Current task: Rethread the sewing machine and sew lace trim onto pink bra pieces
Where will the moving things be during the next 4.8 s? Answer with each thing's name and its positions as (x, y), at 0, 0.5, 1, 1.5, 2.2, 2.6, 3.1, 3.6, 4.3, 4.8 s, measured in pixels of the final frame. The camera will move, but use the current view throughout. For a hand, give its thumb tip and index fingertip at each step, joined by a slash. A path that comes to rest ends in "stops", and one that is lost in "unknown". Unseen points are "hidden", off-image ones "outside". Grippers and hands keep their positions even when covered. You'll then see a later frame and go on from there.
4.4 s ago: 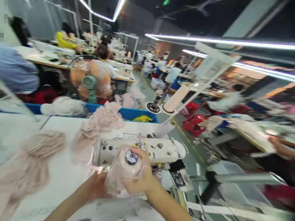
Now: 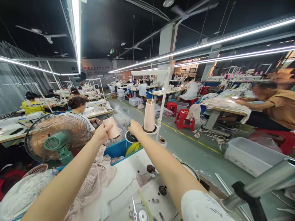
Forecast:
pale pink thread cone: (112, 128) (124, 120) (129, 118) (132, 117) (133, 129) stops
nearly empty black thread cone: (131, 132) (143, 115) (145, 115) (144, 115) (145, 115) (145, 114) (145, 114) (145, 121) (132, 155) (134, 166)
left hand: (114, 125)/(112, 122) (126, 120)/(124, 115) (131, 117)/(129, 112) (137, 118)/(135, 111) (137, 130)/(136, 122) (139, 124)/(137, 119) (138, 117)/(136, 118) (125, 119)/(123, 123) (127, 141)/(125, 147) (125, 141)/(121, 148)
right hand: (127, 127)/(131, 124) (141, 108)/(145, 105) (144, 111)/(148, 107) (146, 110)/(148, 106) (147, 110)/(150, 106) (149, 109)/(152, 106) (150, 110)/(153, 106) (150, 116)/(151, 110) (130, 150)/(133, 145) (130, 160)/(131, 153)

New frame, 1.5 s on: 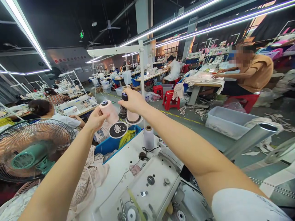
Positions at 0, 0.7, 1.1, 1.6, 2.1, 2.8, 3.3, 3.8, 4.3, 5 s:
pale pink thread cone: (109, 112) (115, 124) stops
nearly empty black thread cone: (124, 107) (125, 107) (126, 105) (127, 106) (127, 113) (116, 155) (118, 167) (127, 148) (119, 156) (123, 144)
left hand: (111, 114)/(109, 105) (116, 126)/(115, 117) (118, 118)/(116, 113) (117, 111)/(114, 113) (99, 117)/(97, 122) (105, 142)/(104, 149) (101, 143)/(97, 152) (106, 149)/(101, 151) (95, 135)/(93, 145) (98, 133)/(98, 141)
right hand: (119, 102)/(122, 96) (121, 101)/(125, 96) (123, 100)/(126, 96) (124, 101)/(127, 96) (124, 109)/(125, 101) (112, 150)/(114, 143) (111, 162)/(113, 154) (110, 141)/(112, 137) (104, 141)/(105, 144) (117, 126)/(117, 124)

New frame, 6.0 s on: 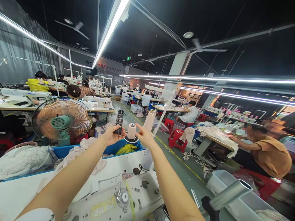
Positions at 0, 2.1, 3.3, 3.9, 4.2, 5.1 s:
right hand: (138, 132)/(135, 125) (139, 130)/(137, 134) (140, 128)/(140, 133) (138, 139)/(137, 138) (136, 140)/(137, 142) (140, 140)/(141, 141)

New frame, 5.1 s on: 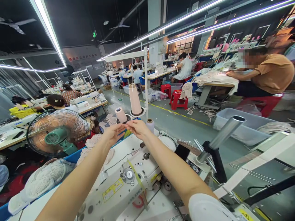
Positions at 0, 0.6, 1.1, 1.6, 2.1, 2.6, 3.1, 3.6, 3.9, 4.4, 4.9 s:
left hand: (121, 125)/(123, 125) (123, 124)/(124, 124) (120, 121)/(120, 119) (127, 127)/(127, 125) (126, 126)/(124, 125) (126, 125)/(127, 122) (128, 127)/(126, 128) (125, 122)/(124, 125) stops
right hand: (126, 123)/(126, 125) (120, 126)/(122, 129) (122, 129)/(124, 130) (126, 128)/(128, 128) (126, 127)/(128, 127) (126, 127)/(127, 128) (128, 127)/(129, 127) (125, 125)/(126, 124) (125, 123)/(127, 124) (130, 113)/(130, 119) (133, 143)/(129, 143)

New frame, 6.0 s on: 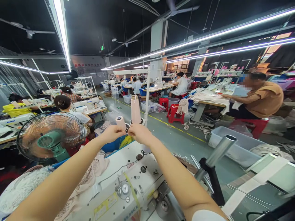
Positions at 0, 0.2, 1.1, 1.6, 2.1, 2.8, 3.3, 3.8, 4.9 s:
left hand: (126, 134)/(124, 136) (125, 130)/(124, 132) (121, 130)/(120, 134) (122, 131)/(121, 134) (122, 130)/(120, 133) (120, 128)/(120, 129) (45, 165)/(43, 158) outside outside
right hand: (129, 134)/(128, 138) (125, 128)/(124, 133) (123, 133)/(125, 138) (122, 134)/(126, 135) (125, 130)/(129, 132) (128, 132)/(131, 131) unknown

